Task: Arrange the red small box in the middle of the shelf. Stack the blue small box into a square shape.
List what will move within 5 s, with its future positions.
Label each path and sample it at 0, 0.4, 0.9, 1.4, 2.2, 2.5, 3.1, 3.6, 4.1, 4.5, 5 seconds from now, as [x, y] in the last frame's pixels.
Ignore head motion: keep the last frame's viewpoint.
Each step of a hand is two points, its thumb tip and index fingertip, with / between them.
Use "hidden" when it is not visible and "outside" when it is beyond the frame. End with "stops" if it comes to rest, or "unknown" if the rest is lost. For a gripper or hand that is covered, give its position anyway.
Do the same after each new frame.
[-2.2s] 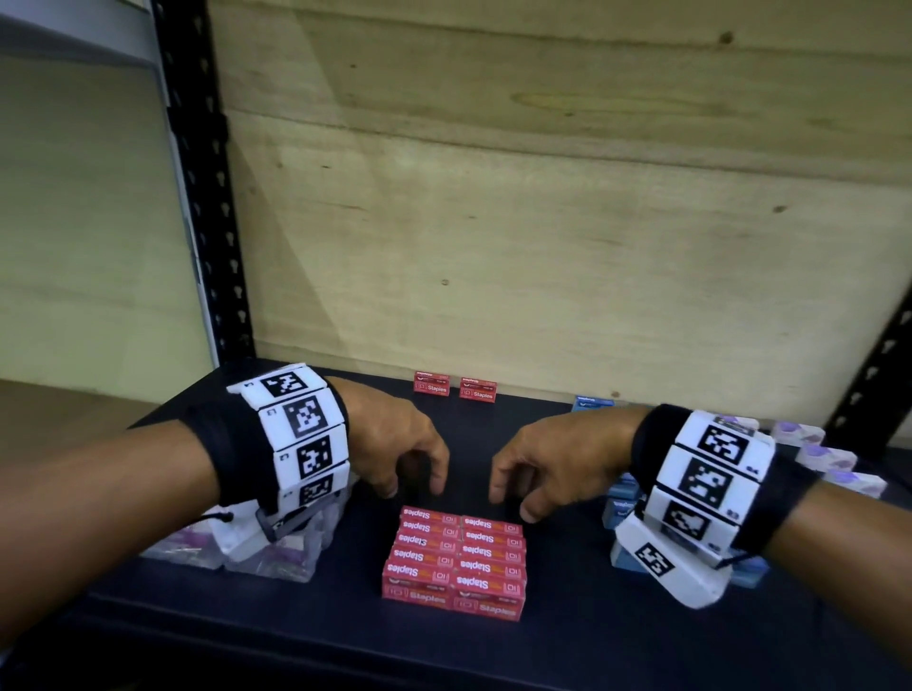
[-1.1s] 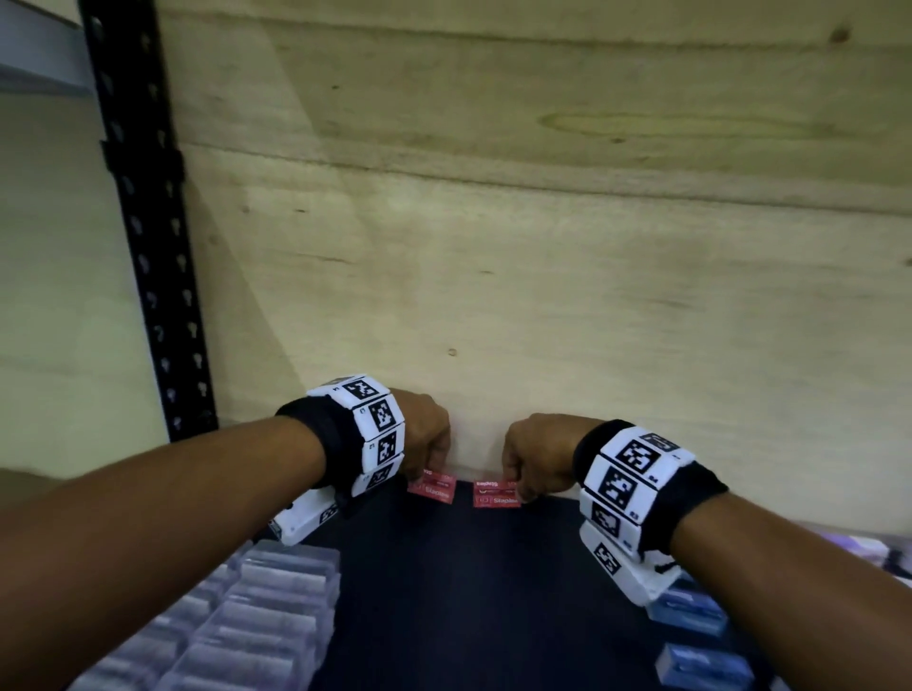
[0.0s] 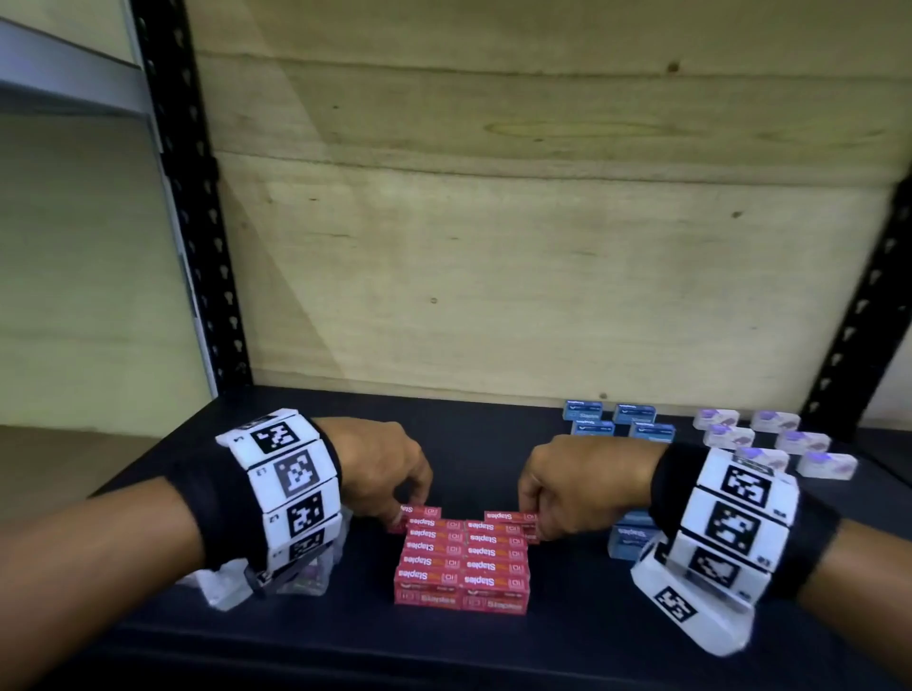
red staples box: [416, 516] [414, 517] [436, 516] stops
red staples box: [512, 521] [513, 521] [492, 518] stops
blue staples box: hidden hidden hidden hidden [646, 545] [651, 553] [685, 616] [677, 611] stops
blue staples box: hidden hidden hidden hidden [714, 550] [715, 557] [757, 619] stops
left hand: [409, 519]/[421, 508] [415, 504]/[427, 513] [438, 507]/[448, 514] [451, 498]/[463, 491] [644, 548]/[636, 517] [647, 548]/[640, 528] [684, 613]/[684, 603] [667, 614]/[670, 594] [667, 614]/[666, 588] [667, 611]/[665, 587] [705, 559]/[666, 513]
right hand: [528, 535]/[525, 527] [518, 508]/[517, 525] [493, 508]/[494, 523] [511, 503]/[515, 513] [720, 543]/[705, 517] [722, 558]/[705, 539] [771, 629]/[749, 610] [776, 642]/[761, 607] [774, 641]/[761, 608] [776, 641]/[755, 609] [815, 576]/[783, 546]

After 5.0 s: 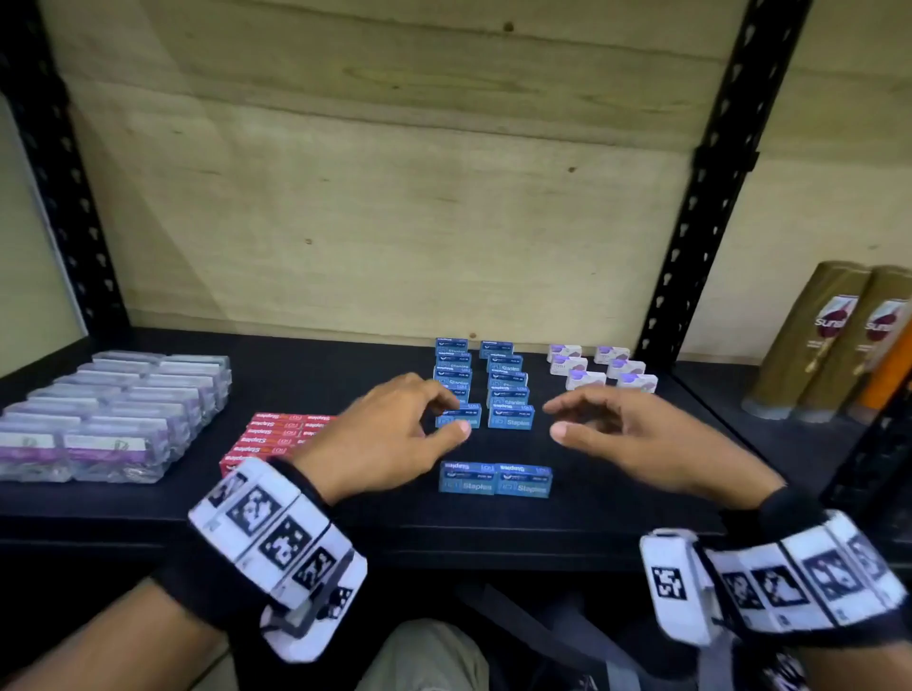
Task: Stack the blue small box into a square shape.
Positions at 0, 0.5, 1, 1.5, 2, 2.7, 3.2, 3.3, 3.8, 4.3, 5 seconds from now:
blue staples box: [459, 416] [458, 415] [449, 438] [446, 463] [456, 461] [470, 460] stops
blue staples box: [510, 417] [509, 417] [519, 442] [535, 466] [536, 463] [524, 462] stops
blue staples box: [453, 390] [453, 390] [453, 390] [453, 390] [453, 390] [453, 390] [453, 390] [452, 391] [449, 393] [449, 395] [447, 442]
blue staples box: [509, 396] [509, 396] [509, 396] [509, 396] [509, 396] [509, 396] [509, 396] [509, 396] [508, 395] [507, 399] [526, 449]
left hand: [474, 427]/[464, 403] [448, 412]/[449, 394] [438, 434]/[438, 422] [435, 462]/[438, 451] [456, 502]/[462, 460] [485, 488]/[480, 459] [490, 489]/[483, 460] [492, 477]/[480, 449] [448, 382]/[440, 366] [434, 385]/[436, 379] [434, 429]/[432, 426]
right hand: [551, 434]/[541, 419] [529, 415]/[524, 407] [539, 444]/[542, 440] [560, 474]/[554, 467] [541, 505]/[522, 467] [521, 495]/[505, 463] [516, 495]/[505, 467] [515, 479]/[510, 454] [527, 387]/[522, 371] [528, 396]/[523, 391] [547, 450]/[543, 442]

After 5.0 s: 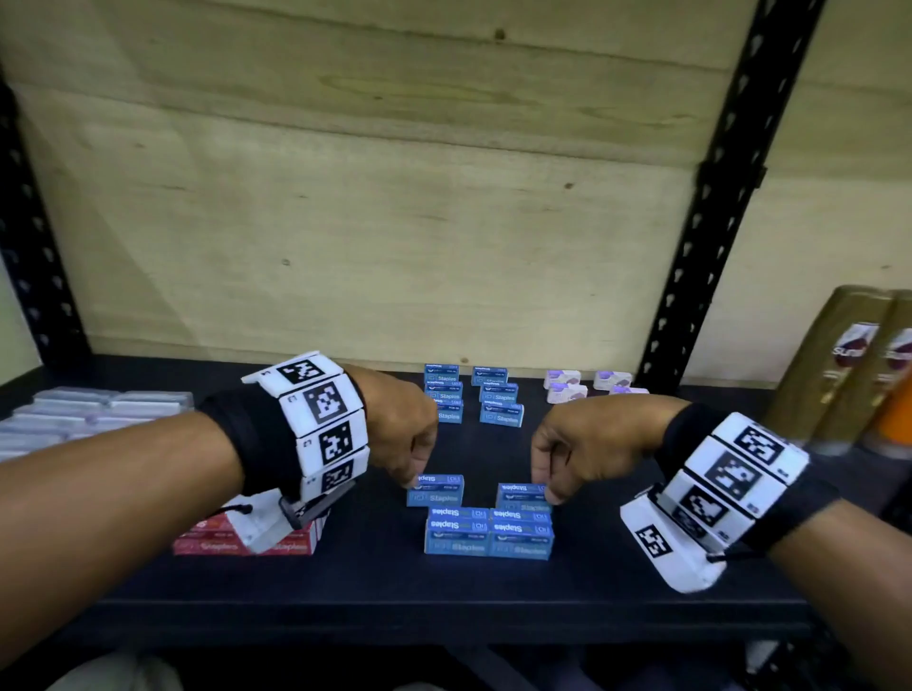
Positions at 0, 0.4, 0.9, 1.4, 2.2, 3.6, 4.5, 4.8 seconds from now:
blue staples box: [435, 490] [435, 507] [440, 507] [459, 503] stops
blue staples box: [447, 410] [447, 410] [447, 410] [447, 410] [442, 410] [432, 488] [459, 490] [460, 492]
blue staples box: [502, 413] [502, 413] [502, 413] [502, 413] [500, 412] [522, 488] [515, 493] [518, 495]
left hand: [420, 478]/[418, 472] [418, 500]/[421, 492] [420, 498]/[463, 493] [438, 500]/[469, 495] [435, 398]/[440, 385] [423, 480]/[424, 476] [431, 489]/[458, 486] [434, 461]/[453, 453]
right hand: [547, 501]/[541, 490] [556, 518]/[547, 508] [559, 514]/[530, 506] [544, 510]/[520, 504] [523, 410]/[514, 393] [543, 501]/[536, 488] [543, 499]/[518, 497] [540, 466]/[522, 464]

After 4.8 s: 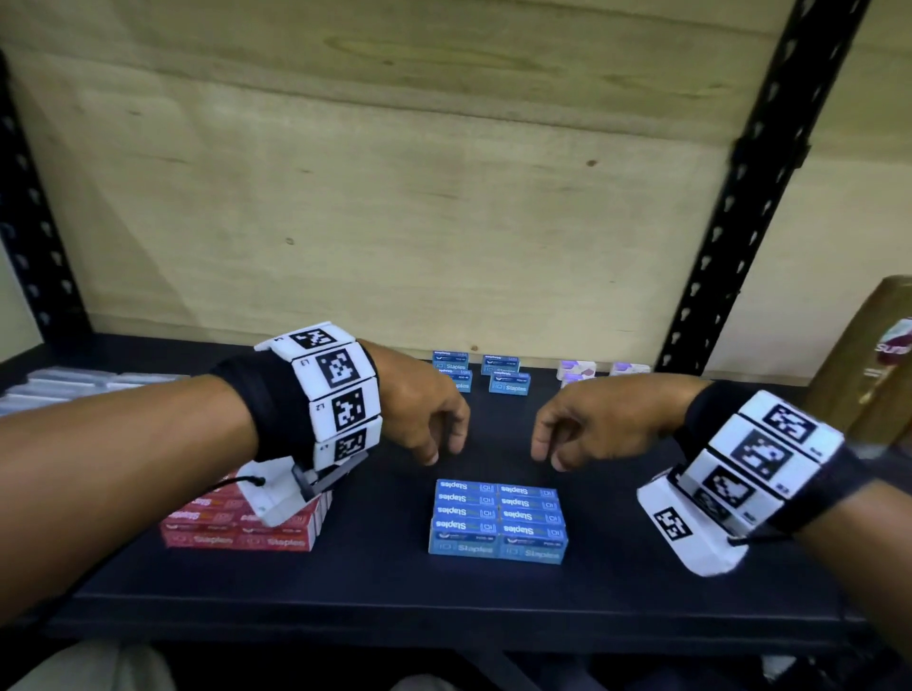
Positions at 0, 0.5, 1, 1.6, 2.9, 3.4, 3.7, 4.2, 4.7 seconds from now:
blue staples box: [456, 380] [451, 375] [452, 380] [452, 465] [468, 475] stops
blue staples box: [509, 383] [508, 380] [510, 386] [536, 469] [529, 482] stops
blue staples box: [450, 360] [450, 360] [450, 360] [450, 360] [450, 360] [450, 360] [450, 360] [450, 361] [450, 424]
blue staples box: [500, 365] [500, 365] [500, 365] [500, 365] [500, 365] [500, 365] [500, 365] [503, 368] [537, 431]
left hand: [441, 455]/[461, 447] [453, 360]/[454, 352] [443, 381]/[450, 370] [445, 457]/[457, 449] [444, 481]/[477, 473] [464, 380]/[467, 373] [453, 354]/[454, 337] [445, 357]/[449, 350] [448, 418]/[453, 411]
right hand: [553, 464]/[534, 461] [522, 372]/[519, 362] [520, 389]/[514, 378] [546, 468]/[537, 460] [558, 487]/[528, 483] [530, 387]/[528, 384] [512, 364]/[506, 347] [509, 369]/[510, 365] [544, 433]/[539, 426]

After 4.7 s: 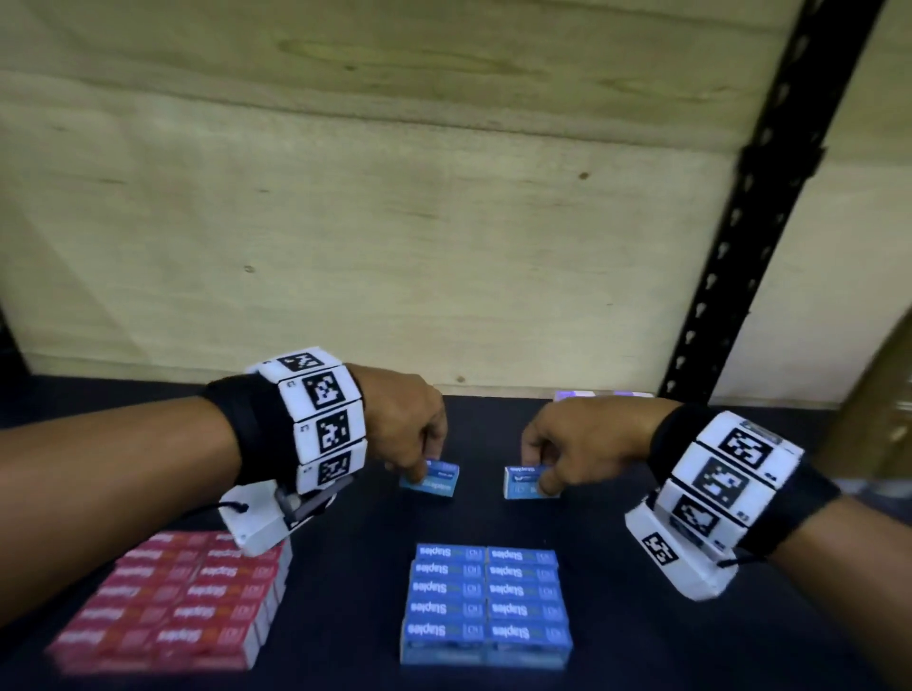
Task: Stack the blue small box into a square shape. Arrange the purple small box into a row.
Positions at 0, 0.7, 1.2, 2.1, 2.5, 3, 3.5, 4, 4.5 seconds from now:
blue staples box: [430, 479] [414, 546] [411, 545] [453, 537] stops
blue staples box: [530, 483] [551, 549] [557, 549] [522, 539] stops
small purple and white box: [603, 445] [603, 445] [603, 445] [603, 445] [603, 445] [603, 445] [603, 445] [605, 443] [615, 486]
small purple and white box: hidden hidden hidden hidden hidden hidden hidden [664, 447] [678, 482]
left hand: [427, 472]/[434, 461] [378, 548]/[422, 534] [378, 539]/[432, 530] [432, 540]/[468, 533] [428, 542]/[467, 536] [427, 545]/[471, 542] [489, 470]/[496, 460] [600, 433]/[601, 413] [609, 467]/[605, 449]
right hand: [538, 487]/[533, 477] [564, 569]/[549, 549] [606, 544]/[547, 539] [550, 546]/[524, 539] [546, 545]/[519, 542] [546, 549]/[509, 546] [649, 487]/[637, 477] [679, 443]/[670, 428] [690, 471]/[686, 463]

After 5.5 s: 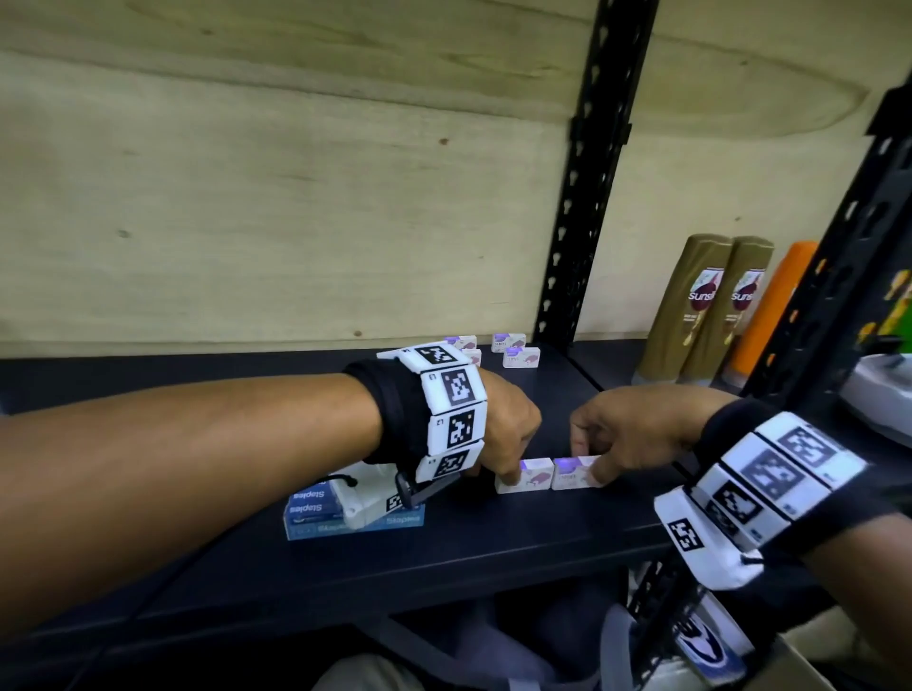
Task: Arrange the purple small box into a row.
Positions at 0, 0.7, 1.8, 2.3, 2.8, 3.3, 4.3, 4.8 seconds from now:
small purple and white box: [460, 358] [460, 358] [460, 358] [464, 360] [483, 410] [503, 455] [523, 457] [535, 459]
small purple and white box: [522, 356] [522, 356] [522, 356] [519, 354] [538, 398] [577, 445] [577, 454] [569, 455]
left hand: [523, 472]/[496, 462] [521, 472]/[494, 460] [463, 341]/[455, 332] [457, 351]/[450, 344] [482, 392]/[485, 382] [495, 447]/[489, 439] [522, 488]/[503, 469] [536, 480]/[520, 452]
right hand: [587, 479]/[577, 463] [582, 482]/[572, 464] [538, 344]/[532, 334] [538, 355]/[533, 347] [567, 400]/[555, 388] [603, 450]/[593, 436] [594, 493]/[568, 460] [580, 487]/[551, 458]

